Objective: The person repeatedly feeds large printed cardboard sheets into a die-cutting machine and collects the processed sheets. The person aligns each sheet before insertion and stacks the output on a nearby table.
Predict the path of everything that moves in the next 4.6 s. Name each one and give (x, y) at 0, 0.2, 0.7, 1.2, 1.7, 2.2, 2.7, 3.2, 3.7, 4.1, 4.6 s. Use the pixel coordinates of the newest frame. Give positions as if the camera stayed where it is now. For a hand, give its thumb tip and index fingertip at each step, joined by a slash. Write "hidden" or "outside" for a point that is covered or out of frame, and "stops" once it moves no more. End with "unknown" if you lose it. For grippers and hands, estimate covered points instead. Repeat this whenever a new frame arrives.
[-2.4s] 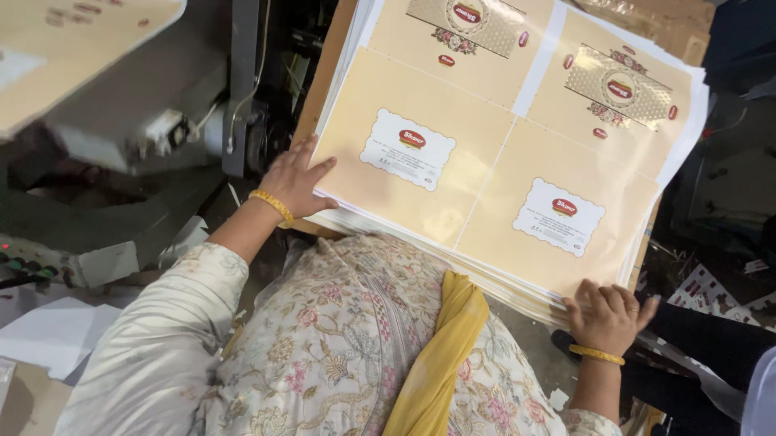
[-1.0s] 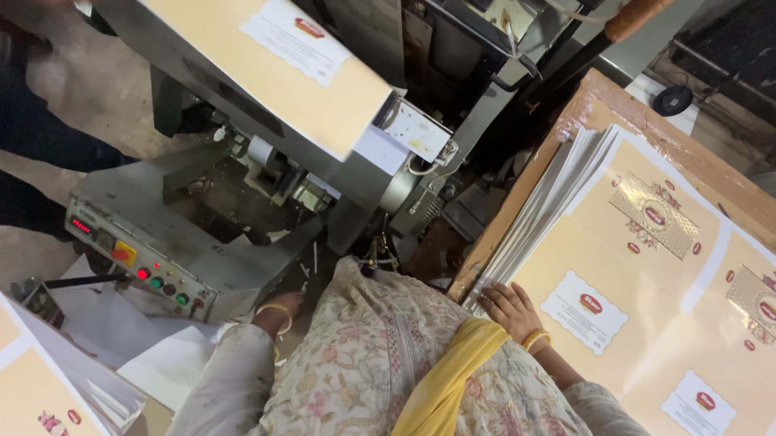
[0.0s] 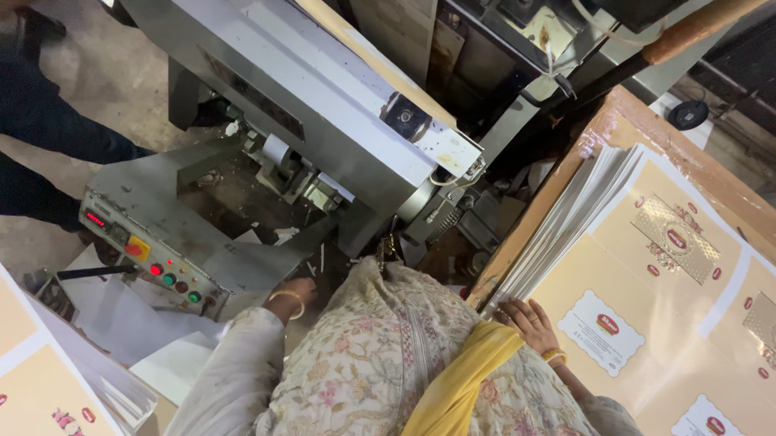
cream printed cardboard sheet: (364, 51) (364, 51) (364, 51) (364, 51) (364, 51) (364, 51) (364, 51) outside (460, 84) outside (751, 337)
left hand: (319, 296)/(317, 291) (323, 296)/(321, 289) (315, 301)/(312, 294) (327, 296)/(323, 292) (343, 341)/(341, 334) (339, 338)/(336, 337) (322, 338)/(317, 334) (323, 349)/(325, 340) (363, 200)/(365, 167) (471, 239)/(494, 234) (455, 298)/(470, 270)
right hand: (504, 334)/(495, 312) (504, 335)/(494, 314) (502, 333)/(491, 314) (498, 321)/(485, 302) (472, 293)/(459, 277) (471, 301)/(467, 272) (450, 97)/(457, 41) (418, 28)/(434, 11) (640, 154)/(619, 127) outside outside

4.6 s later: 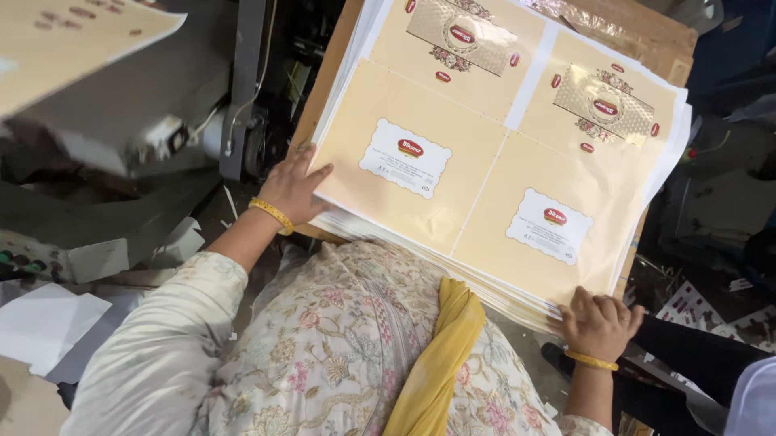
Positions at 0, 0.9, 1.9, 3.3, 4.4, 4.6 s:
cream printed cardboard sheet: (509, 128) (334, 60) (334, 60) hidden hidden hidden
cream printed cardboard sheet: (67, 42) (67, 42) outside (529, 158) stops
left hand: (321, 202)/(331, 170) (213, 244)/(208, 230) (150, 101)/(69, 32) (336, 212)/(340, 173) (213, 203)/(209, 187) (182, 108)/(131, 51)
right hand: (567, 306)/(585, 295) outside outside (442, 163)/(445, 144) outside outside

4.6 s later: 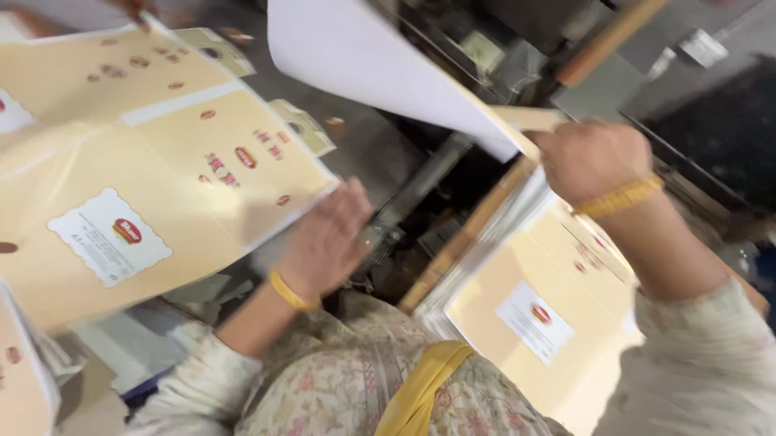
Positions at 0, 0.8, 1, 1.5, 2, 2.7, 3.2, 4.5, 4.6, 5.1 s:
cream printed cardboard sheet: (406, 85) (640, 325) (632, 318) (607, 343) (607, 343) (607, 343) (607, 343) hidden hidden hidden
cream printed cardboard sheet: (127, 127) (127, 127) (165, 113) (274, 70) (411, 17) (337, 76) (692, 283) (649, 349) stops
cream printed cardboard sheet: (18, 375) (18, 375) (18, 375) (18, 375) (18, 375) (18, 375) (18, 375) (18, 375) (18, 375) outside
left hand: (365, 241)/(361, 201) (442, 299)/(462, 289) (436, 324)/(452, 285) (401, 320)/(414, 289) (302, 331)/(303, 315) (343, 269)/(342, 233) (444, 270)/(456, 265) (307, 312)/(306, 297) (292, 322)/(290, 308) (306, 322)/(306, 309)
right hand: (554, 157)/(545, 146) outside outside (513, 297)/(515, 278) (422, 44)/(443, 6) (481, 127)/(467, 110) outside (439, 167)/(442, 138) (426, 105)/(434, 57) (405, 56)/(417, 43)

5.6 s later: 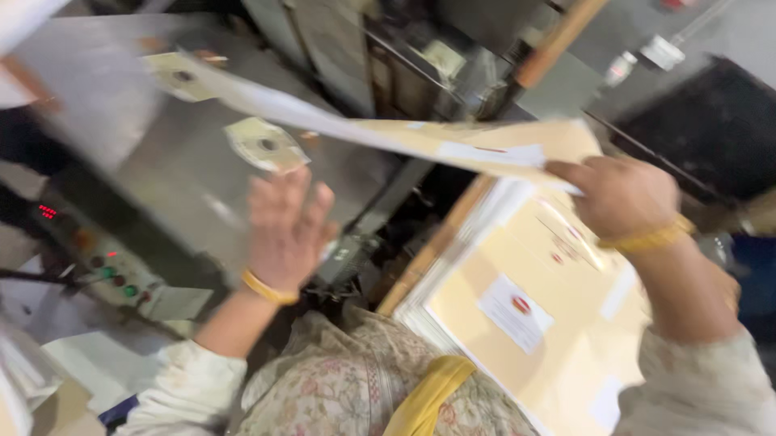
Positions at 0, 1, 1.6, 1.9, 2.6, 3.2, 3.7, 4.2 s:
cream printed cardboard sheet: (388, 136) (630, 339) (555, 346) stops
left hand: (337, 223)/(324, 184) (418, 317)/(430, 295) (381, 301)/(393, 265) (294, 345)/(294, 327) (221, 336)/(220, 329) (221, 334)/(218, 328) (235, 332)/(234, 329) (254, 337)/(249, 326)
right hand: (575, 191)/(553, 167) outside (453, 345)/(458, 321) (404, 334)/(409, 301) (390, 328)/(395, 311) (398, 323)/(401, 309) (391, 317)/(388, 298) (371, 295)/(360, 288)

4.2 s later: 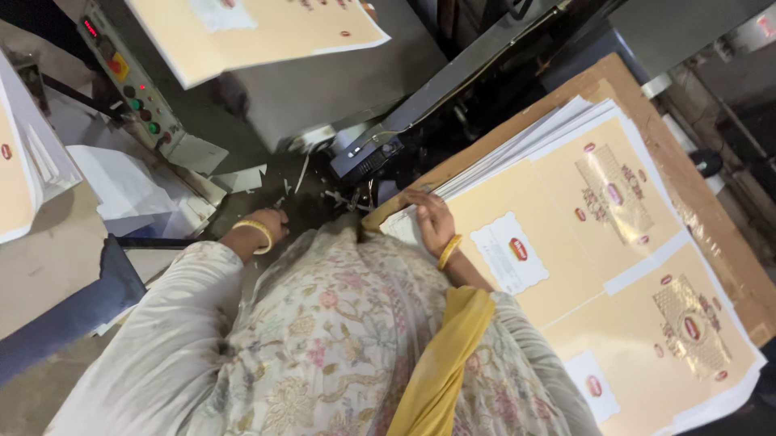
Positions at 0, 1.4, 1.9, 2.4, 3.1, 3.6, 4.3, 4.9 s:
cream printed cardboard sheet: (255, 30) outside outside outside (662, 341) (665, 324) stops
cream printed cardboard sheet: (12, 170) (12, 170) (12, 170) (12, 170) hidden hidden outside (564, 45)
left hand: (288, 233)/(285, 221) (281, 255)/(280, 247) (410, 119)/(429, 62) (487, 209)/(495, 209) (434, 266)/(449, 249) (336, 220)/(341, 207) (301, 230)/(304, 218) (416, 103)/(421, 37)
right hand: (421, 209)/(410, 201) outside (609, 17)/outside outside outside (493, 104)/(515, 57) outside (744, 297)/(714, 239)

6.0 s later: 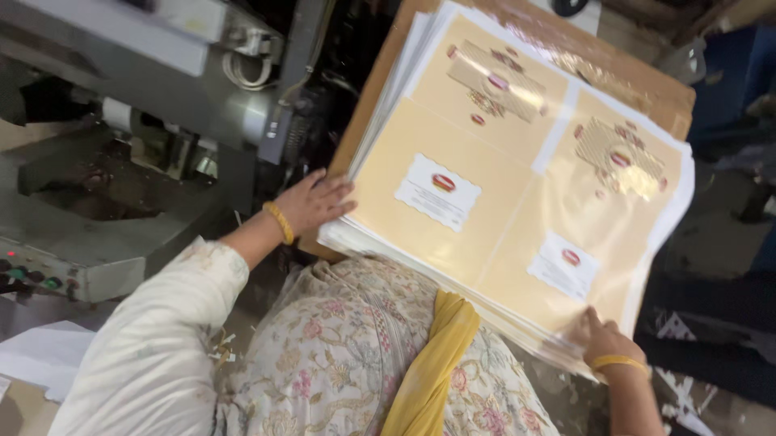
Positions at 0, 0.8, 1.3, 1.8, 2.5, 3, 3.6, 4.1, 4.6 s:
cream printed cardboard sheet: (536, 176) (540, 142) (540, 142) (540, 142) hidden hidden hidden hidden hidden
cream printed cardboard sheet: hidden outside outside (423, 46) (542, 165) (559, 215) stops
cream printed cardboard sheet: outside outside outside outside outside (56, 117) outside outside (553, 142)
left hand: (327, 209)/(357, 198) (210, 294)/(217, 281) (212, 252)/(214, 236) (248, 124)/(238, 85) (369, 237)/(372, 203) (351, 246)/(354, 213) (248, 279)/(245, 268) (231, 208)/(224, 188) (355, 162)/(358, 111)
right hand: (595, 344)/(593, 308) outside outside (667, 229)/(638, 184) (578, 332)/(598, 312) (451, 188)/(452, 170) outside outside (708, 278)/(692, 228)

